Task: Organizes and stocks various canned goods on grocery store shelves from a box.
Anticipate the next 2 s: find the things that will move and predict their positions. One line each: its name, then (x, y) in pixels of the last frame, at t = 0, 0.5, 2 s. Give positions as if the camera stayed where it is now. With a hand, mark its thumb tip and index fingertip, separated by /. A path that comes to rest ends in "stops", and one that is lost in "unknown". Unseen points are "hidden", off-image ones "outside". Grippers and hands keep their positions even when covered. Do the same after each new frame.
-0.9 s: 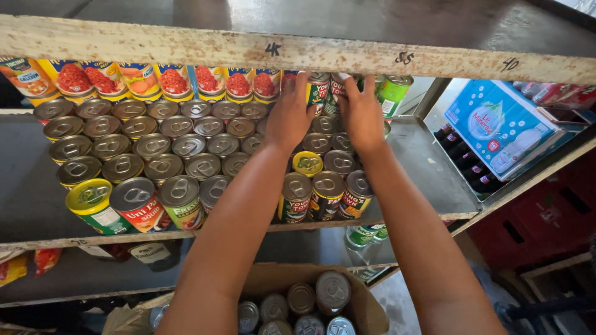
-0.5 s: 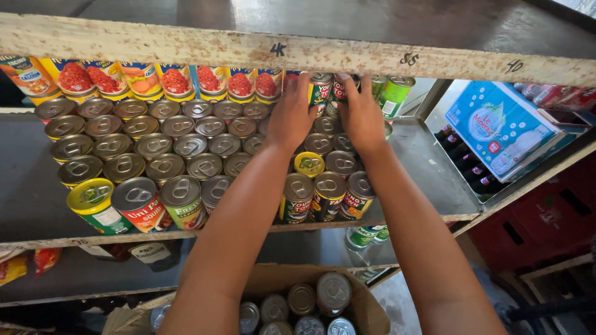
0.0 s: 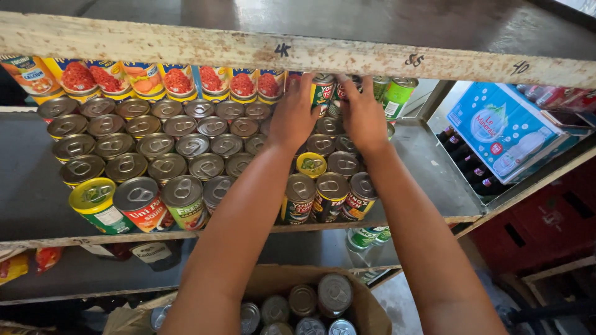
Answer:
left hand: (321, 109)/(312, 74) (323, 109)/(320, 72) outside/(238, 306)

